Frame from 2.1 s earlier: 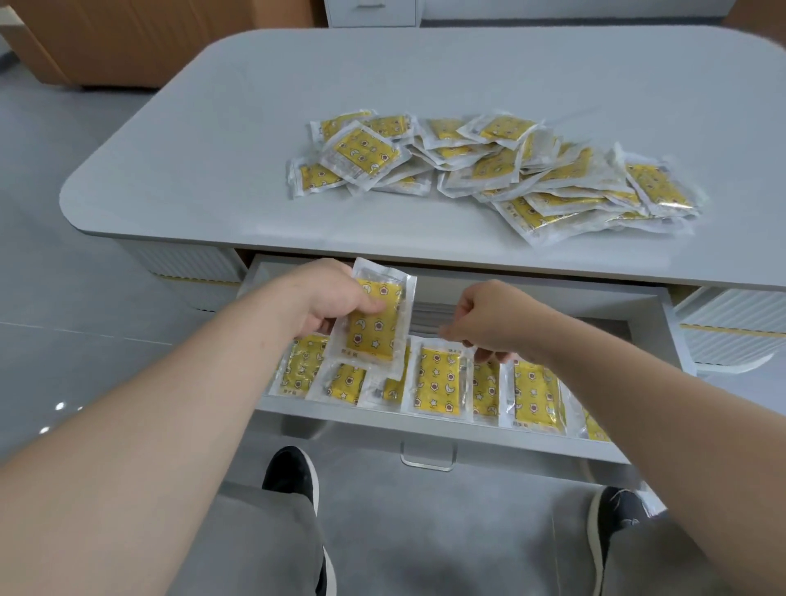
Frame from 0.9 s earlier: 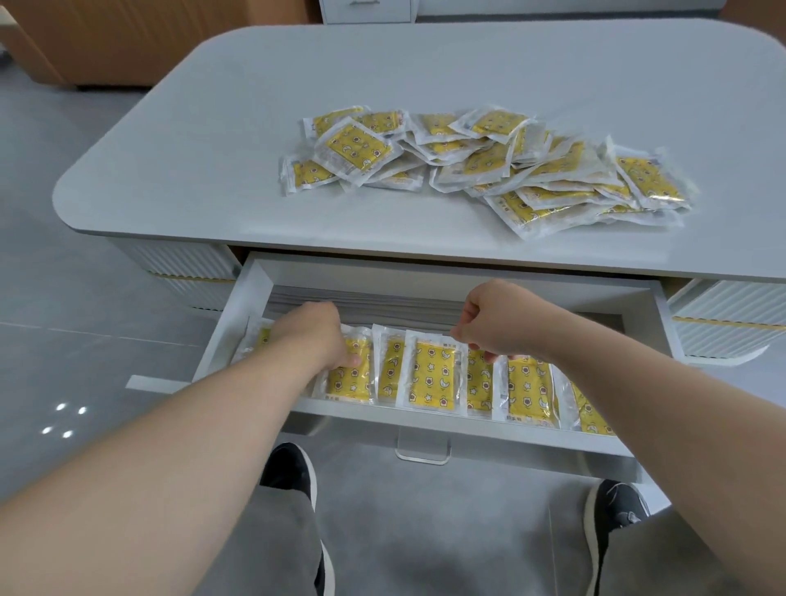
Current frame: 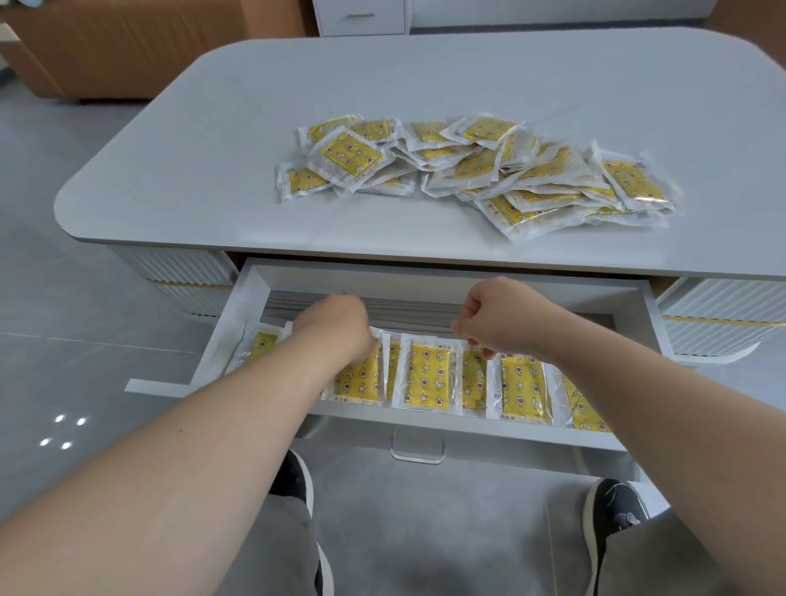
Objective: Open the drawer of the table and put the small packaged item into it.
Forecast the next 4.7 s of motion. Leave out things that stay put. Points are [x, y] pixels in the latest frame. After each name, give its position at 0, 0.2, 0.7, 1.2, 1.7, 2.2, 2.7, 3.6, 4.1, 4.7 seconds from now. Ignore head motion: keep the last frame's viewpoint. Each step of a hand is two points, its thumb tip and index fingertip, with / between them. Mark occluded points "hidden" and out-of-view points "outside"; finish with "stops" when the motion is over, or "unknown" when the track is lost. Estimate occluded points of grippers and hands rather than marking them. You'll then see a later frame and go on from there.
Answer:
yellow patterned sachet: hidden hidden hidden hidden [395, 221] [394, 228] [487, 306] [434, 334] [391, 366] [391, 374]
yellow patterned sachet: [473, 167] [473, 167] [473, 167] [471, 162] [497, 200] [498, 237] [579, 337] [561, 395] stops
yellow patterned sachet: [350, 155] [350, 155] [350, 155] [346, 157] [363, 134] stops
left hand: [378, 340]/[350, 326] [406, 281]/[380, 287] [396, 204]/[366, 182] [405, 200]/[371, 181] [394, 214]/[383, 230] [413, 233]/[361, 201] [499, 298]/[492, 283] [438, 324]/[439, 309] [393, 361]/[390, 331] [463, 254]/[443, 260]
right hand: [456, 322]/[469, 334] [469, 280]/[475, 293] [502, 203]/[498, 187] [484, 170]/[482, 168] [515, 190]/[536, 181] [516, 209]/[522, 203] [571, 318]/[577, 304] [553, 351]/[535, 325] [498, 337]/[491, 345] [493, 236]/[506, 235]

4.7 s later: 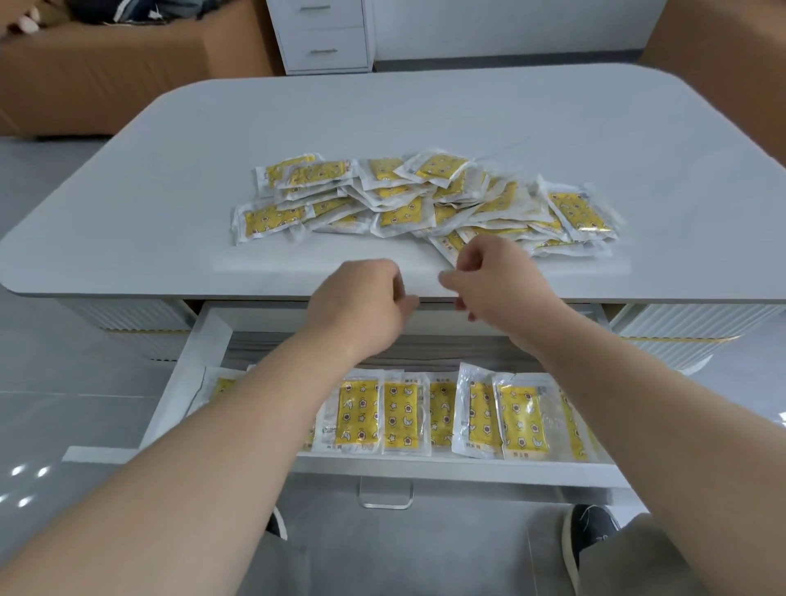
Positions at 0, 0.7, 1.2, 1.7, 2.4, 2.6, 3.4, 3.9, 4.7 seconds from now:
yellow patterned sachet: hidden hidden [503, 252] [499, 265] [559, 384] [568, 399] [582, 427] [574, 416] [574, 416]
yellow patterned sachet: [403, 214] [406, 211] [423, 227] [414, 255] [452, 294] [480, 311] [458, 372] [447, 406] [451, 414]
left hand: [416, 294]/[397, 299] [415, 251]/[397, 221] [391, 268]/[404, 257] [407, 254]/[404, 261] [448, 286]/[458, 269] [467, 321]/[487, 287] [465, 360]/[461, 343] [447, 401]/[431, 382] [400, 239]/[386, 244]
right hand: [444, 274]/[455, 273] [485, 222]/[481, 225] [502, 253]/[538, 263] [500, 297]/[534, 246] [571, 372]/[529, 331] [580, 384]/[544, 350] [584, 385]/[567, 369] [541, 366]/[528, 364] [480, 258]/[480, 268]

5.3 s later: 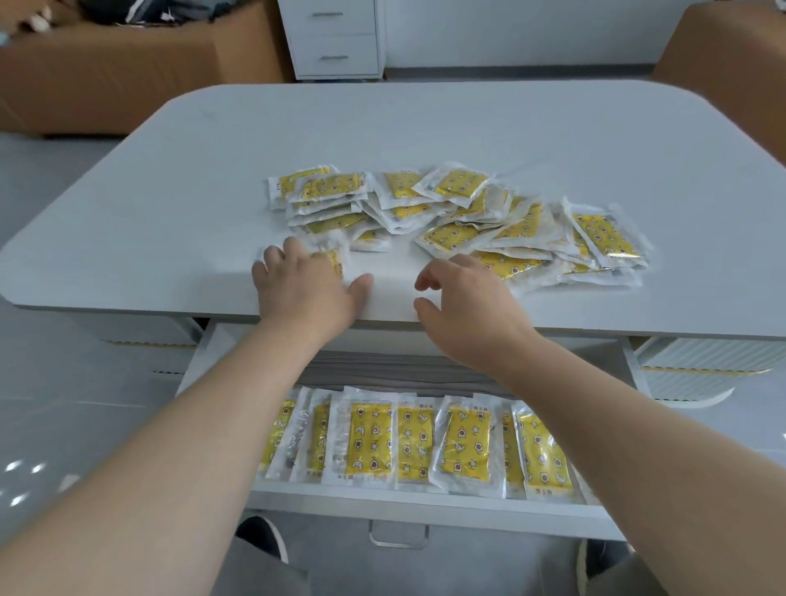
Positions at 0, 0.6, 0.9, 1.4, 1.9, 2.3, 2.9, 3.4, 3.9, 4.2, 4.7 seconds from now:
yellow patterned sachet: [322, 258] [386, 302] [389, 306] [402, 314] [384, 324] [348, 351] [340, 392] [341, 394] [312, 416] [309, 439] [312, 439]
yellow patterned sachet: [332, 222] [341, 223] [333, 234] [337, 268] [318, 285] [259, 374] [249, 419] [262, 434] [252, 438] stops
left hand: [365, 270]/[319, 272] [340, 261]/[333, 222] [341, 267]/[322, 250] [323, 282]/[310, 278] [320, 309]/[310, 295] [264, 384]/[239, 365] [264, 429]/[237, 427] [279, 442]/[245, 429] [216, 401]/[229, 381] [230, 391]/[234, 378] [302, 307]/[308, 300]
right hand: [422, 294]/[418, 281] [385, 316]/[402, 270] [415, 312]/[421, 313] [435, 288]/[420, 288] [406, 312]/[420, 263] [366, 334]/[358, 313] [361, 370]/[347, 355] [360, 372]/[346, 361] [330, 392]/[313, 369] [309, 425]/[312, 388] [331, 366]/[338, 346]

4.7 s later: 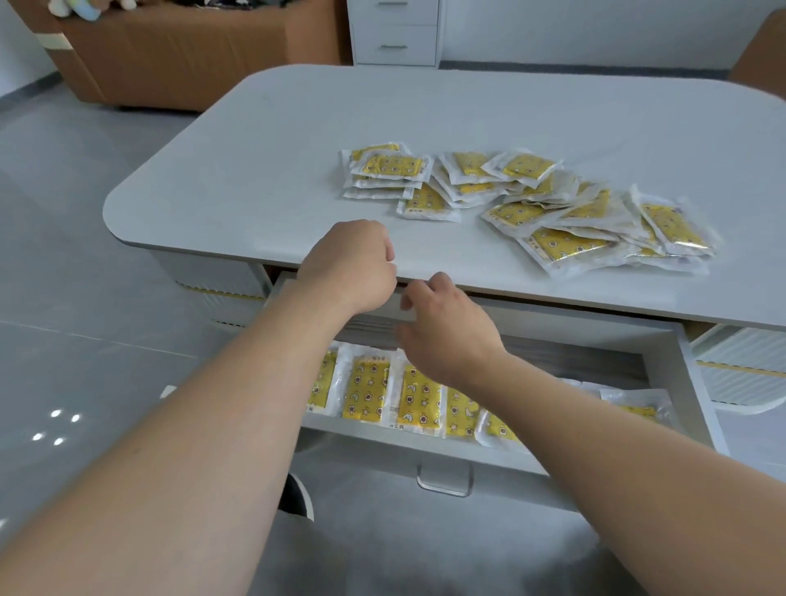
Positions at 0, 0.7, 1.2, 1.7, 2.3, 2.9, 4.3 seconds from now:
yellow patterned sachet: [427, 199] [430, 197] [431, 198] [431, 206] [447, 245] [443, 245] [295, 360]
yellow patterned sachet: [592, 206] [592, 206] [592, 206] [575, 222] [563, 234] [580, 227] [383, 337]
left hand: [383, 260]/[387, 255] [479, 237]/[445, 199] [464, 241]/[437, 210] [465, 255]/[439, 222] [454, 261]/[437, 277] [450, 280]/[431, 219] [276, 355]/[267, 335]
right hand: [402, 318]/[407, 302] [543, 249]/[556, 219] [535, 232]/[558, 217] [531, 260]/[535, 244] [545, 254]/[542, 248] [555, 267]/[572, 236] [386, 313]/[397, 316]

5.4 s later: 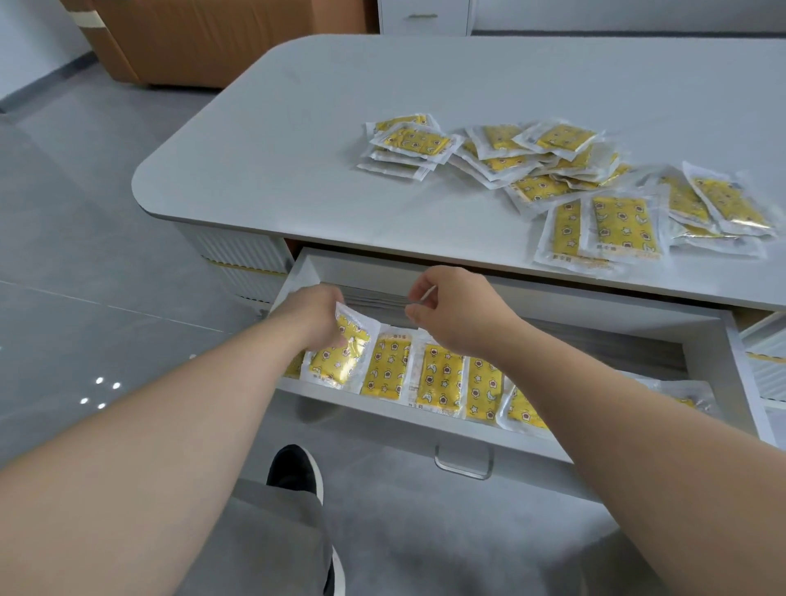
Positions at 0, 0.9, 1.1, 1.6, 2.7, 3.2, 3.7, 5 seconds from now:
yellow patterned sachet: [340, 349] [361, 334] stops
yellow patterned sachet: [567, 232] [567, 232] [565, 229] [565, 232] [474, 249] [456, 268] [410, 319] [420, 372]
yellow patterned sachet: [624, 225] [621, 213] [627, 217] [629, 221] [563, 225] [552, 252] [513, 291] [474, 389]
left hand: [345, 342]/[339, 305] [560, 257]/[548, 221] [587, 277]/[569, 229] [580, 247]/[569, 251] [487, 244]/[482, 230] [474, 247]/[472, 237] [425, 306]/[422, 295] [431, 361]/[420, 320]
right hand: [409, 300]/[410, 295] [615, 206]/[658, 198] [633, 213]/[680, 215] [628, 215]/[653, 227] [565, 249]/[572, 235] [544, 262]/[542, 252] [515, 295]/[514, 284] [483, 382]/[508, 333]

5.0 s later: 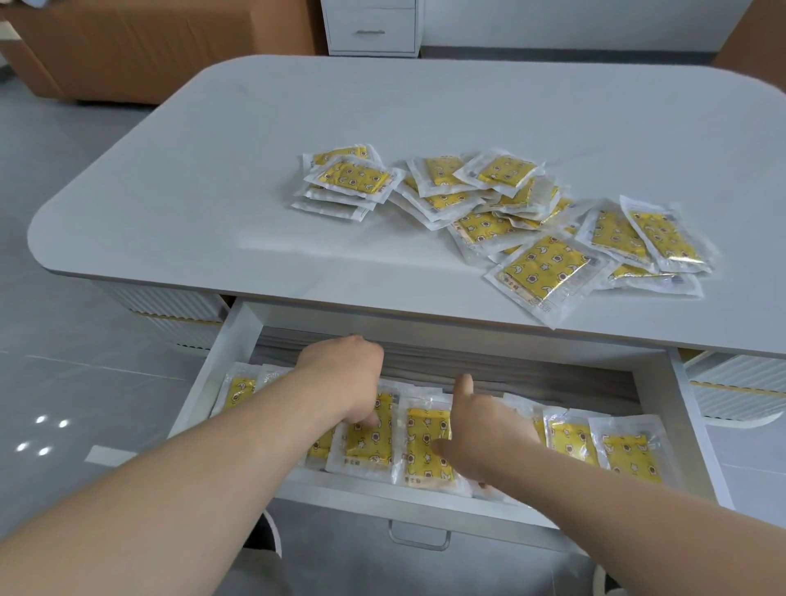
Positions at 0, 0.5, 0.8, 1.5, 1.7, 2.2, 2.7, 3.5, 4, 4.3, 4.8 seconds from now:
yellow patterned sachet: [544, 268] [544, 268] [534, 257] [563, 273] [603, 282] [698, 308] stops
yellow patterned sachet: [355, 178] [355, 178] [374, 175] [458, 272] [488, 282] [484, 283] [476, 282] [537, 241] [568, 237] [582, 232] [606, 200]
yellow patterned sachet: hidden hidden hidden hidden hidden hidden [450, 315] [468, 280] [475, 278] [482, 272] [477, 259]
stack of yellow sachets: [334, 198] [334, 198] [356, 197] [423, 243] [434, 251] [464, 319] [447, 250] [447, 250] hidden hidden hidden
left hand: [379, 421]/[367, 372] [360, 196]/[348, 223] [397, 158]/[352, 150] [505, 267]/[454, 231] [511, 259]/[470, 236] [434, 280]/[433, 251] [422, 304]/[404, 267] [457, 293]/[420, 270] [488, 282]/[435, 253] [485, 284]/[458, 230] [480, 239]/[448, 215]
right hand: [436, 437]/[461, 379] [412, 316]/[424, 308] [489, 264]/[545, 219] [511, 274]/[548, 234] [577, 255]/[573, 240] [563, 258]/[571, 247] [471, 312]/[507, 239] [585, 227]/[575, 247] [577, 266]/[586, 246] [579, 270]/[596, 260] [601, 242]/[604, 222]

